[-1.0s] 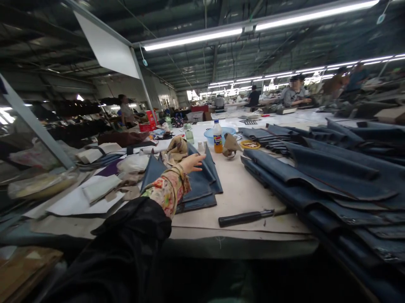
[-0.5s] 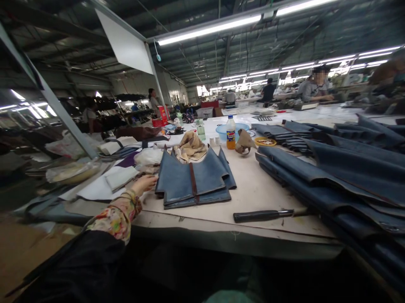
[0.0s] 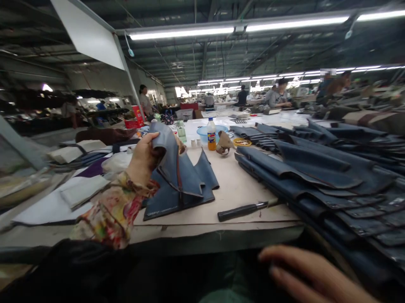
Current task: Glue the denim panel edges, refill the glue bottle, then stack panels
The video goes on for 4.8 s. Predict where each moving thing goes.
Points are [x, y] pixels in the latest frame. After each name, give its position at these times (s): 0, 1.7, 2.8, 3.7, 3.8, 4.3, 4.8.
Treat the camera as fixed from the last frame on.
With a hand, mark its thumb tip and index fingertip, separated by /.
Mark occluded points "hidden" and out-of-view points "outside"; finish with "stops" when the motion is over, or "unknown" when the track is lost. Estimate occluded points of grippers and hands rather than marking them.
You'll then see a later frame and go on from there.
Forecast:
blue denim panel with brown stripe: [177, 171] [245, 127] [318, 136] [306, 157] [305, 158] [298, 157] [295, 164]
left hand: [162, 133]/[166, 135] [222, 195]/[224, 196] [272, 137]/[269, 132] [285, 156]/[278, 154] [284, 157]/[276, 156] [280, 156]/[269, 159] [260, 160]/[255, 153]
right hand: [277, 249]/[262, 229] [272, 70]/[267, 72] [373, 98]/[376, 102] [335, 136]/[333, 140] [333, 139]/[332, 143] [324, 140]/[323, 143] [334, 153]/[322, 151]

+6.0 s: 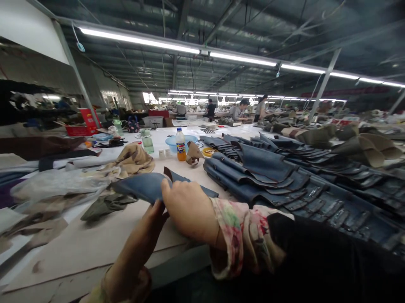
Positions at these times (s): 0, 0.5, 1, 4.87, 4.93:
blue denim panel with brown stripe: [161, 185] [183, 128] hidden [251, 168] [251, 168]
right hand: [172, 200]/[168, 189] [213, 66]/[215, 71] unknown

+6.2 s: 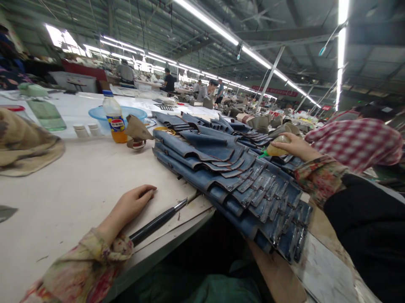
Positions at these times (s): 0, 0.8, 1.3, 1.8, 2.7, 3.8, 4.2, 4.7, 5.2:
glue bottle with green nozzle: [277, 148] [274, 151] [269, 162] [267, 167] [262, 170] [266, 171] [268, 166] [265, 170] [257, 171]
right hand: [271, 143]/[278, 137] [271, 147]/[278, 140] [269, 159]/[273, 153] [266, 161]/[270, 158] [263, 165]/[264, 162] [264, 174]/[269, 160] [267, 169]/[271, 156] [263, 171]/[268, 158] [257, 173]/[260, 159]

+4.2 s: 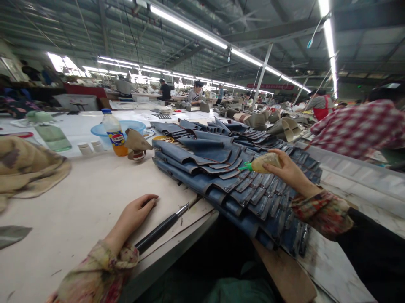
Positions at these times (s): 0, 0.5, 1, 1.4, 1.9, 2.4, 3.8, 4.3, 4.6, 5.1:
glue bottle with green nozzle: [263, 163] [261, 167] [252, 170] [258, 166] [262, 161] [264, 160] [260, 155] [257, 160] [253, 163] [252, 164]
right hand: [262, 167]/[266, 153] [258, 169]/[263, 156] [252, 171]/[255, 158] [256, 167]/[259, 155] [258, 164]/[262, 152] [261, 163]/[264, 151] [257, 153]/[263, 147] [255, 157]/[259, 151] [253, 159]/[255, 155] [251, 159]/[252, 157]

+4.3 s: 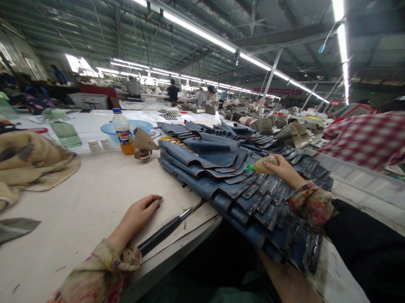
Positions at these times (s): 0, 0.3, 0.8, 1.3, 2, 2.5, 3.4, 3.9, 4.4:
glue bottle with green nozzle: [265, 166] [261, 169] [260, 170] [254, 171] [252, 172] [244, 170] [257, 167] [260, 163] [261, 162]
right hand: [263, 163]/[267, 157] [261, 165]/[263, 161] [259, 165]/[260, 163] [255, 167]/[255, 163] [253, 171]/[255, 160] [244, 172]/[247, 159] [254, 167]/[258, 156] [257, 164]/[261, 153] [258, 164]/[262, 153]

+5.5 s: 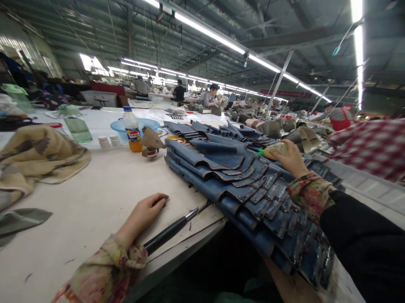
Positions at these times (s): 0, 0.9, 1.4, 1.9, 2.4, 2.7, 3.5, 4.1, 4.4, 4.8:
glue bottle with green nozzle: [274, 151] [266, 165] [263, 167] [261, 170] [254, 169] [256, 169] [254, 164] [260, 165] [257, 166] [260, 162]
right hand: [271, 151]/[278, 141] [263, 164]/[269, 156] unknown

